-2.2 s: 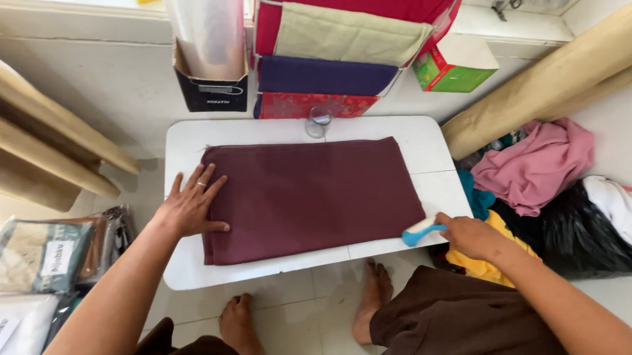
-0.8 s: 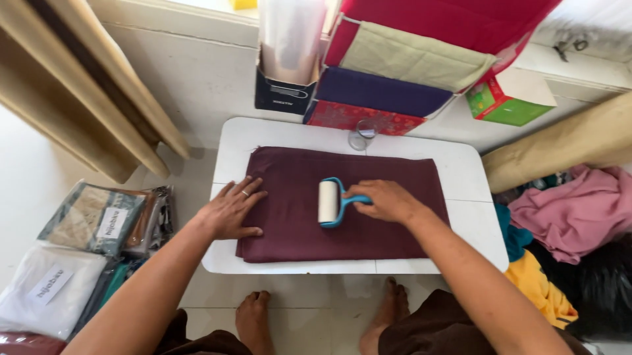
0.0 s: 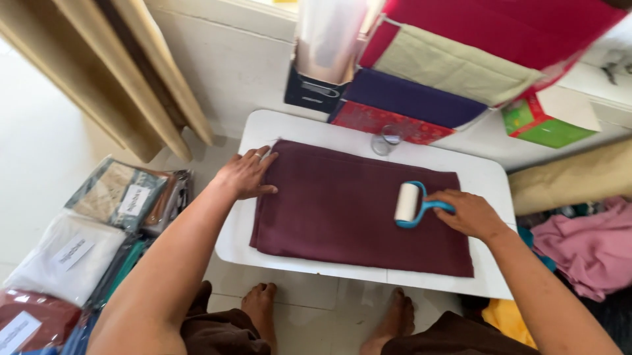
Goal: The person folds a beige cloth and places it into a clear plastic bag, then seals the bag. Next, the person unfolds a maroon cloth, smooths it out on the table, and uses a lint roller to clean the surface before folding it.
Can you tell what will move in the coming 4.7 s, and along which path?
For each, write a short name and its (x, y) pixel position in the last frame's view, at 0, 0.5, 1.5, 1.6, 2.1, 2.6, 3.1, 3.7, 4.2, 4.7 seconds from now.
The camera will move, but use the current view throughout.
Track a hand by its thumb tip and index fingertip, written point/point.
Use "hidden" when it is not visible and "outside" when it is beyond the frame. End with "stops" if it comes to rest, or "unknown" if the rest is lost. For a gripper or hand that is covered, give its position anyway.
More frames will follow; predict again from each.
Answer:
blue lint roller: (416, 205) (285, 154) (482, 214) (467, 238) (454, 170) (463, 272) (435, 252) (252, 237) (459, 224) (385, 214)
left hand: (276, 189)/(275, 155) (271, 186)/(269, 169) (277, 187)/(281, 168) (282, 186)/(288, 165) (281, 185)/(281, 150) (289, 215)/(298, 182) (255, 237)/(271, 193) (242, 188)/(263, 174) (258, 230)/(269, 186) (249, 186)/(248, 164)
right hand: (435, 208)/(425, 200) (302, 155)/(295, 151) (504, 230)/(499, 219) (492, 250)/(488, 239) (471, 180)/(473, 176) (489, 281)/(484, 273) (457, 256)/(447, 246) (271, 245)/(264, 230) (469, 231)/(467, 216) (398, 218)/(391, 206)

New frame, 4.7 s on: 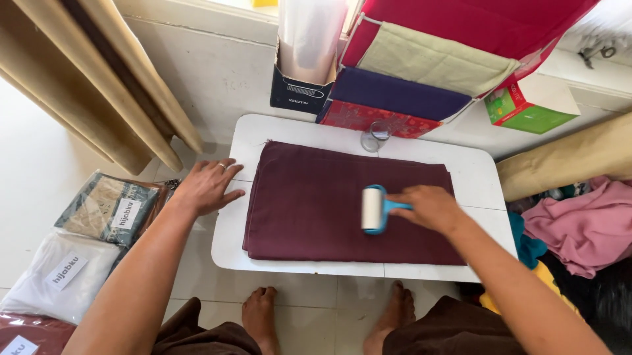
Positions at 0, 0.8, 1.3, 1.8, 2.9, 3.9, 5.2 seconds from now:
blue lint roller: (379, 208) (388, 177) (325, 159) (297, 148) (451, 228) (476, 255) (371, 206)
left hand: (243, 190)/(241, 168) (270, 205)/(270, 167) (262, 171)/(259, 146) (271, 198)/(274, 178) (285, 199)/(286, 168) (275, 225)/(282, 174) (258, 226)/(269, 183)
right hand: (392, 211)/(385, 200) (404, 182)/(397, 169) (341, 161)/(333, 150) (312, 149)/(305, 138) (470, 243)/(470, 230) (498, 269)/(490, 257) (392, 215)/(383, 200)

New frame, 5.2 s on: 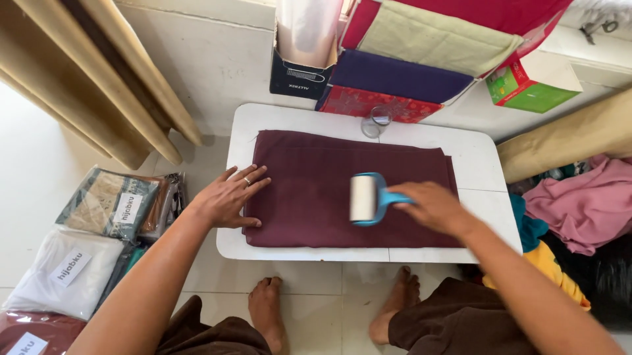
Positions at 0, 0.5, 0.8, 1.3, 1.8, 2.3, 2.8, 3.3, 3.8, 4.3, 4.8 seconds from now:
blue lint roller: (373, 198) (428, 195) (335, 186) (288, 180) (464, 187) (387, 176) (415, 164) (443, 155) (407, 176) (309, 152) (313, 150)
left hand: (260, 222)/(269, 179) (260, 213)/(261, 171) (254, 195)/(255, 167) (248, 178)/(253, 160) (270, 163)/(270, 142) (269, 156)/(273, 137) (271, 147)/(276, 137) (278, 132)/(281, 129) (300, 171)/(301, 141) (285, 179)/(282, 152) (274, 187)/(269, 135)
right hand: (395, 207)/(385, 192) (449, 199)/(438, 188) (356, 190)/(349, 180) (312, 180)/(302, 171) (484, 190)/(474, 178) (412, 177)/(403, 165) (438, 160)/(436, 157) (458, 162)/(461, 160) (426, 179)/(421, 164) (325, 151)/(318, 142) (332, 150)/(327, 141)

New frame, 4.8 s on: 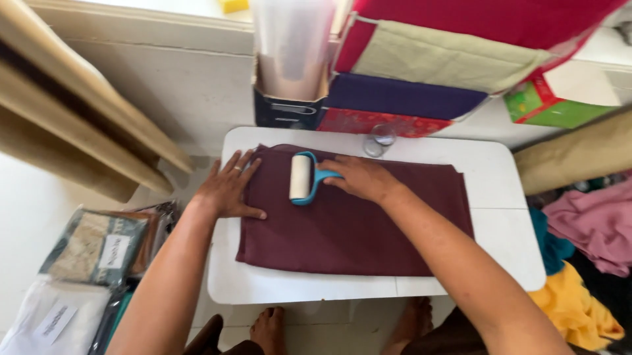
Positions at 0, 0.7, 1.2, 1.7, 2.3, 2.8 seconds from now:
blue lint roller: (307, 177) (617, 130) (574, 103) (591, 110) stops
maroon cloth: (355, 214) (355, 214) (355, 214) (355, 214) (376, 213) (369, 223)
left hand: (267, 219)/(260, 161) (274, 181)/(267, 143) (284, 174)/(287, 145) (286, 175)/(289, 160) (278, 176)/(279, 162) (266, 262)/(274, 258)
right hand: (326, 179)/(321, 168) outside (586, 112)/(608, 85) (431, 179)/(423, 157) (470, 182)/(466, 168) (477, 252)/(468, 249)

